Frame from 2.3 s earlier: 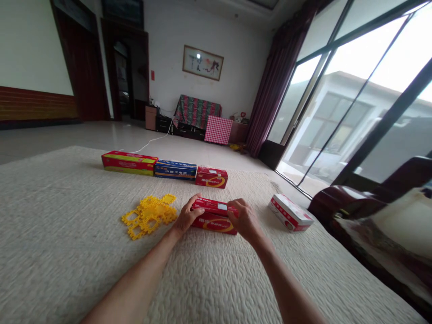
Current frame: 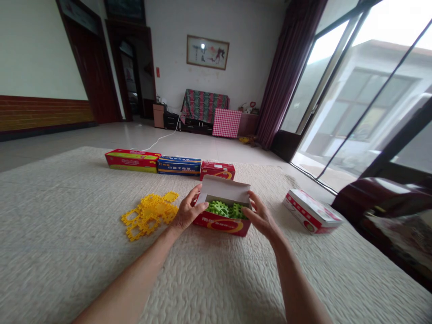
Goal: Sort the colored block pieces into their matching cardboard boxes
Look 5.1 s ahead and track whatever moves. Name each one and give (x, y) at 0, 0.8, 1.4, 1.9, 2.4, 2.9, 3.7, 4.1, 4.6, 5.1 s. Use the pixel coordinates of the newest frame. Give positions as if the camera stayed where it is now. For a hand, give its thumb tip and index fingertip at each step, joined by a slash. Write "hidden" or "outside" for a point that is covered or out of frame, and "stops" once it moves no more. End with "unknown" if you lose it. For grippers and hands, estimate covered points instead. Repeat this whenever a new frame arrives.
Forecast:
red cardboard box with yellow swoosh: (222, 215) (223, 215) (222, 214) (206, 189) (196, 190) (189, 188) (188, 184) (186, 183) (185, 182) (190, 184)
bunch of green block pieces: (224, 210) (224, 210) (223, 210) (207, 194) (197, 195) (189, 193) (183, 199) (181, 203) (180, 204) (176, 213)
left hand: (207, 203)/(202, 186) (194, 196)/(194, 193) (194, 202)/(202, 193) (178, 186)/(187, 173) (169, 189)/(176, 171) (163, 191)/(168, 172) (163, 189)/(167, 171) (163, 186)/(165, 170) (164, 186)/(164, 170) (167, 185)/(168, 169)
right hand: (244, 207)/(245, 191) (252, 205)/(253, 207) (250, 210)/(243, 198) (229, 195)/(227, 182) (217, 202)/(215, 186) (210, 203)/(207, 186) (209, 203)/(204, 187) (210, 203)/(203, 188) (210, 204)/(203, 187) (210, 203)/(209, 184)

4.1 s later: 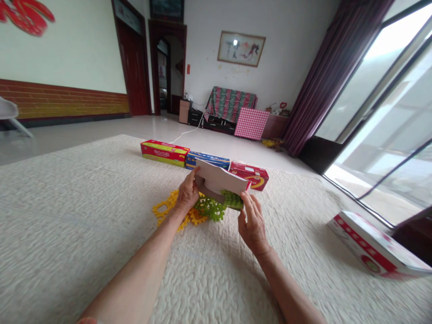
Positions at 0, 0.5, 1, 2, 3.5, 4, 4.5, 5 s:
red cardboard box with yellow swoosh: (221, 184) (220, 183) (225, 186) (275, 238) (279, 226) (277, 224) (273, 218) (271, 220)
bunch of green block pieces: (217, 206) (219, 208) (215, 216) stops
left hand: (194, 183)/(198, 166) (195, 183)/(198, 166) (199, 183)/(202, 166) (237, 231)/(249, 213) (241, 215)/(254, 201) (238, 212)/(252, 199) (235, 210)/(248, 197) (235, 209)/(248, 197)
right hand: (246, 211)/(244, 193) (247, 212)/(244, 193) (246, 211)/(249, 189) (322, 257)/(312, 230) (288, 237)/(280, 237) (281, 240)/(282, 253) (282, 230)/(273, 233) (278, 237)/(266, 218)

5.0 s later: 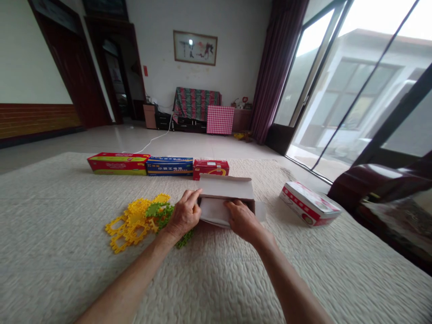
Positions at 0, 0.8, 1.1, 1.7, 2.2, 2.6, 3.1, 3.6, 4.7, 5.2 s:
right hand: (234, 219)/(225, 205) (233, 213)/(232, 217) (215, 207)/(212, 205) (214, 208)/(214, 205) (218, 205)/(213, 202) (236, 209)/(234, 207) (231, 207)/(230, 213) (215, 214)/(211, 206) (241, 209)/(234, 214) (242, 215)/(230, 203)

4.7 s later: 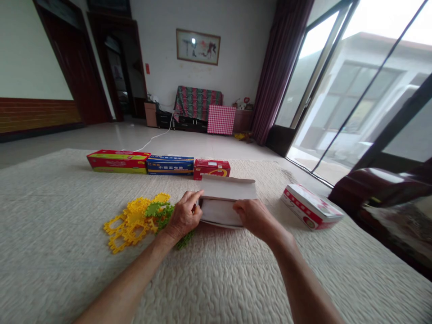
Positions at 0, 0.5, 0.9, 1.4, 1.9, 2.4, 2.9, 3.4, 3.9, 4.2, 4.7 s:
red cardboard box with yellow swoosh: (228, 205) (227, 204) (227, 202) (227, 201) (231, 211) (233, 210) (233, 211) (236, 212) (233, 211) stops
left hand: (195, 206)/(205, 192) (196, 207)/(206, 192) (196, 206)/(207, 191) (196, 205)/(206, 190) (197, 208)/(208, 195) (193, 196)/(197, 190) (203, 200)/(202, 182) (200, 199)/(206, 194) (198, 204)/(206, 197) (202, 205)/(208, 199) (204, 209)/(208, 207)
right hand: (242, 211)/(235, 215) (243, 217)/(231, 204) (241, 217)/(232, 208) (238, 213)/(232, 207) (274, 207)/(272, 204) (259, 221)/(255, 211) (260, 221)/(254, 212) (258, 218)/(257, 208) (258, 214)/(253, 208) (256, 214)/(251, 208) (256, 215)/(250, 211)

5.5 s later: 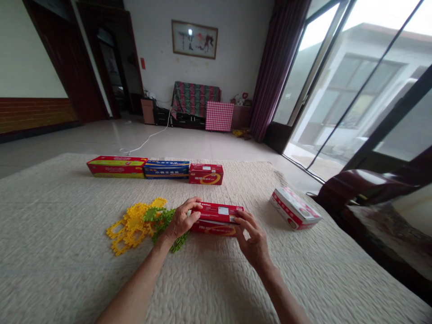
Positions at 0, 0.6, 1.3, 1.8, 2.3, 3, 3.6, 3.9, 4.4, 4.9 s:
red cardboard box with yellow swoosh: (217, 220) (228, 206) (239, 188) (244, 176) stops
red cardboard box with yellow swoosh: (206, 174) (206, 174) (206, 174) (206, 174) (205, 173) (209, 187) (198, 202) (199, 202) (201, 202) (203, 203)
bunch of green block pieces: (162, 223) (162, 223) (162, 223) (162, 223) (162, 223) (166, 224) (132, 222) (138, 226) stops
pile of yellow block pieces: (132, 226) (132, 226) (132, 226) (132, 226) (132, 226) (132, 226) (110, 233) (106, 233) stops
left hand: (197, 214)/(201, 211) (217, 209)/(220, 202) (220, 200)/(226, 191) (211, 195)/(216, 191) (203, 190)/(208, 185) (206, 227)/(209, 221) (166, 223)/(170, 222) (178, 203)/(179, 193) (187, 200)/(181, 186) (188, 201)/(182, 187)
right hand: (239, 226)/(233, 220) (246, 212)/(238, 201) (250, 190)/(243, 179) (255, 180)/(249, 169) (212, 178)/(207, 172) (218, 187)/(216, 188) (206, 208)/(202, 208) (205, 205)/(203, 208) (210, 202)/(208, 203) (214, 203)/(212, 191)

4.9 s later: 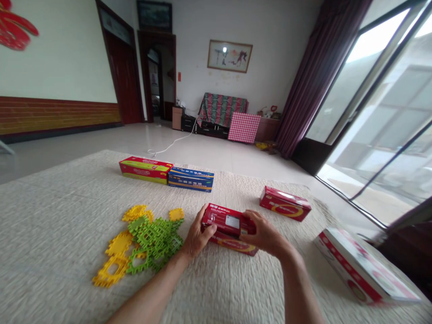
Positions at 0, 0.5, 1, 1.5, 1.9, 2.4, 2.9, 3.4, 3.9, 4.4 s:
left hand: (213, 225)/(206, 204) (213, 225)/(207, 204) (213, 226)/(208, 204) (214, 225)/(209, 204) (213, 226)/(209, 205) (213, 227)/(211, 206) (213, 226)/(211, 206) (213, 228)/(215, 211) (211, 226)/(216, 215) (198, 213)/(202, 212)
right hand: (244, 234)/(241, 216) (246, 233)/(243, 227) (246, 231)/(240, 226) (254, 238)/(242, 218) (255, 238)/(244, 221) (255, 235)/(246, 224) (265, 203)/(269, 201) (254, 210)/(254, 203) (262, 223)/(254, 211) (267, 227)/(262, 223)

